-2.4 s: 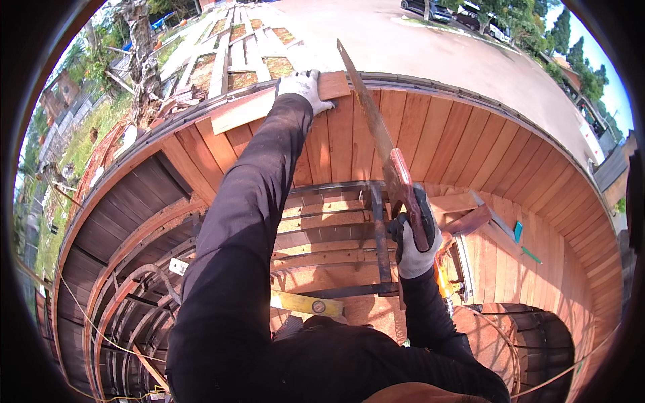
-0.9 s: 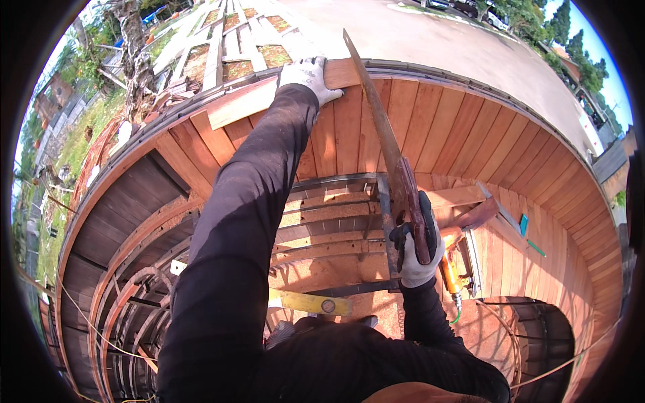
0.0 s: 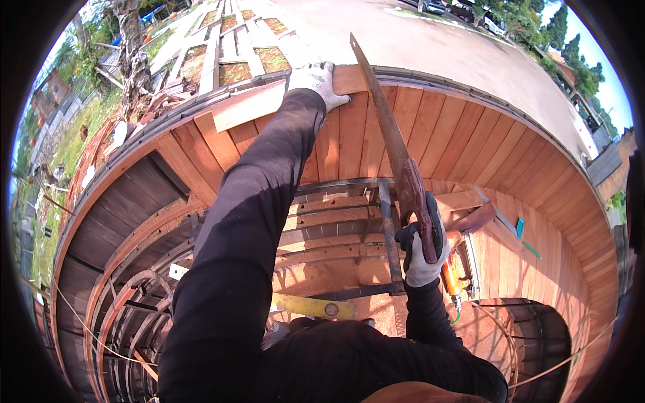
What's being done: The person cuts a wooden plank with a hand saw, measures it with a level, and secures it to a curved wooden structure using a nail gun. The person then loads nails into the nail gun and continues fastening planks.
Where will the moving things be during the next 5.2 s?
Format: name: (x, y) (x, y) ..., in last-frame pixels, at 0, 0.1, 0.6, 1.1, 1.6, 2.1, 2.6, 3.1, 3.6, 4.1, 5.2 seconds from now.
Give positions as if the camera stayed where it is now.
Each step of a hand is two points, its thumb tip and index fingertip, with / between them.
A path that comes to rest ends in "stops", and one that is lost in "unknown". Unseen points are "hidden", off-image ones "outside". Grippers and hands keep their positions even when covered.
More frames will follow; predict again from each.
hand saw with reddish wooden handle: (397, 151) (394, 134) (387, 118) (384, 104) (383, 105) (385, 111) (386, 124) (399, 146) (403, 169) (401, 164) (392, 144)
right hand: (413, 229)/(424, 199) (416, 211)/(428, 181) (410, 189)/(421, 161) (405, 181)/(418, 156) (406, 184)/(420, 162) (404, 186)/(415, 164) (413, 199)/(424, 172) (419, 223)/(430, 194) (420, 251)/(437, 222) (419, 243)/(435, 212) (414, 218)/(427, 193)

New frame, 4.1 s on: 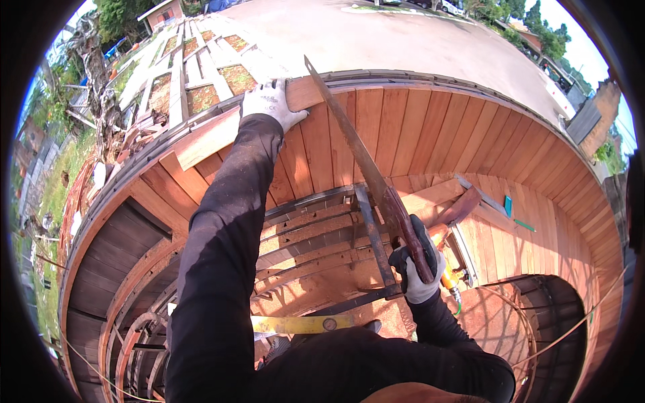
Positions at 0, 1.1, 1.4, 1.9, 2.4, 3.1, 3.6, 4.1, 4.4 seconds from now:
hand saw with reddish wooden handle: (371, 173) (358, 155) (357, 140) (347, 116) (347, 122) (353, 135) (348, 143) (368, 162) (365, 175)
right hand: (401, 250)/(414, 215) (392, 227)/(402, 198) (396, 221)/(403, 190) (390, 200)/(397, 171) (378, 190)/(386, 160) (360, 195)/(373, 162) (360, 202)/(371, 169) (379, 228)/(392, 189) (384, 246)/(395, 206)

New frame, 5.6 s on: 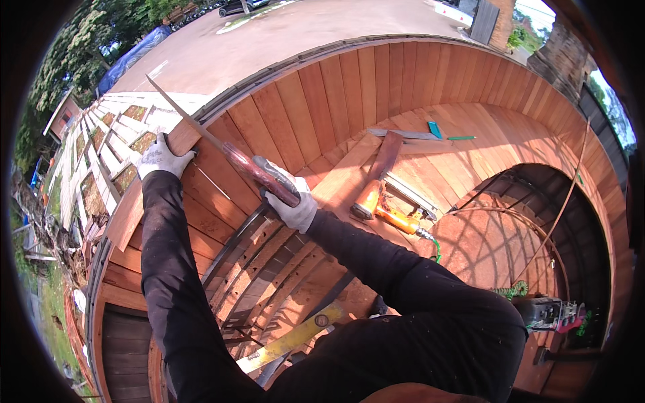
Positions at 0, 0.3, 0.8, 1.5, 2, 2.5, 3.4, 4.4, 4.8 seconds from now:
hand saw with reddish wooden handle: (224, 148) (266, 195) (251, 173) (239, 154) (244, 159) (239, 156) (271, 189) (263, 178) (274, 183)
right hand: (265, 196)/(262, 161) (316, 242)/(310, 204) (308, 221)/(305, 187) (299, 197)/(296, 171) (308, 206)/(305, 180) (298, 205)/(299, 176) (315, 230)/(303, 194) (317, 225)/(314, 193) (330, 231)/(325, 202)

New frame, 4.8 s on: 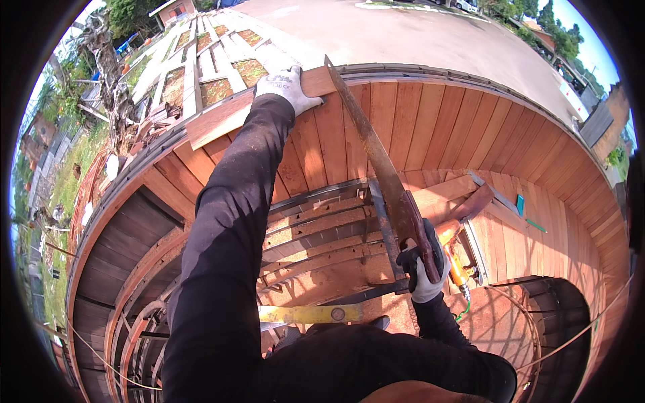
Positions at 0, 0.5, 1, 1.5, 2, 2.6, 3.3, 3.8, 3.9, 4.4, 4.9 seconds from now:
hand saw with reddish wooden handle: (385, 173) (386, 176) (390, 182) (390, 179) (380, 175) (367, 123) (374, 149) (375, 157) (382, 185) (389, 180) (387, 165)
short reddish wooden plank: (245, 108) (248, 106) (249, 110) (250, 109) (246, 111) (247, 105) (235, 109) (236, 107) (231, 110) (245, 109) (248, 109)
right hand: (409, 245)/(417, 216) (409, 250)/(420, 214) (414, 249)/(418, 220) (414, 247)/(420, 216) (408, 245)/(417, 210) (393, 200)/(408, 176) (390, 219)/(405, 185) (387, 226)/(400, 191) (400, 254)/(411, 216) (413, 251)/(423, 216) (411, 238)/(416, 207)

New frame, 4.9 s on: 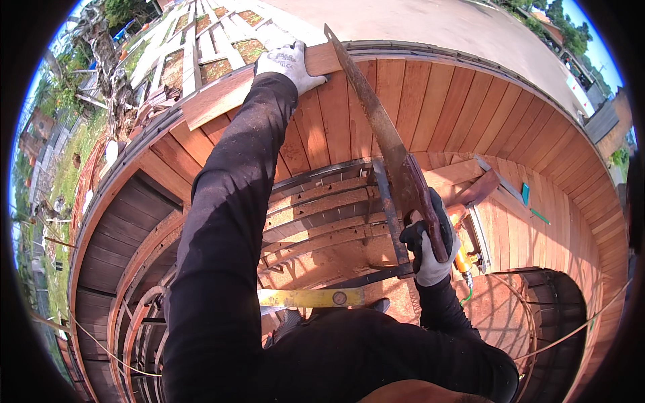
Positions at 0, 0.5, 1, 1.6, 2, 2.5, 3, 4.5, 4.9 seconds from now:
hand saw with reddish wooden handle: (391, 144) (360, 84) (382, 119) (361, 75) (371, 101) (381, 122) (373, 115) (371, 98) (386, 135)
right hand: (416, 221)/(422, 189) (384, 153)/(394, 132) (415, 196)/(420, 170) (397, 153)/(410, 133) (402, 173)/(409, 149) (410, 198)/(415, 171) (405, 188)/(413, 162) (406, 180)/(415, 157) (415, 208)/(423, 175)

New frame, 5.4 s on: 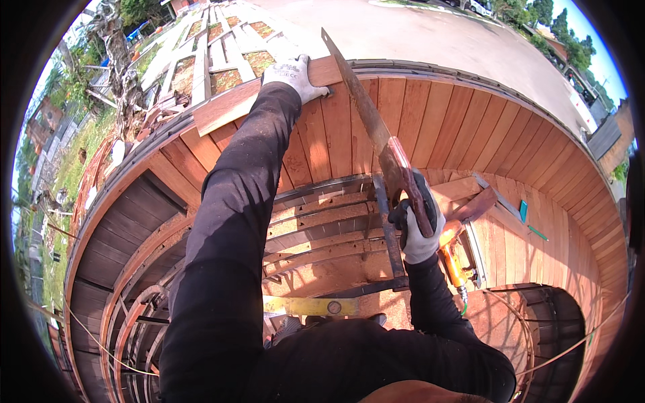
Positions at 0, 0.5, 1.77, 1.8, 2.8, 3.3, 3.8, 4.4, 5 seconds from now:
hand saw with reddish wooden handle: (378, 133) (370, 119) (409, 150) (420, 149) (508, 242) (501, 248) stops
short reddish wooden plank: (252, 96) (251, 96) (246, 96) (246, 103) (279, 250) (252, 317) (272, 306) (192, 314) (164, 344)
yellow spirit level: (272, 304) (272, 304) (272, 304) (272, 304) (272, 304) (272, 304) (272, 304) (272, 304) (229, 289)
left hand: (324, 92)/(300, 59) (326, 92)/(300, 60) (324, 97)/(297, 63) (324, 98)/(296, 64) (260, 196)/(180, 165) (151, 293)/(165, 294) (192, 278)/(197, 278) (190, 346)/(180, 337) (181, 356)/(175, 351)
right hand: (406, 205)/(413, 177) (400, 193)/(411, 167) (443, 255)/(447, 219) (453, 259)/(457, 220) (480, 278)/(496, 257) (451, 292)/(473, 258) (354, 319)/(348, 302) (278, 307)/(260, 275) (295, 310)/(279, 275)

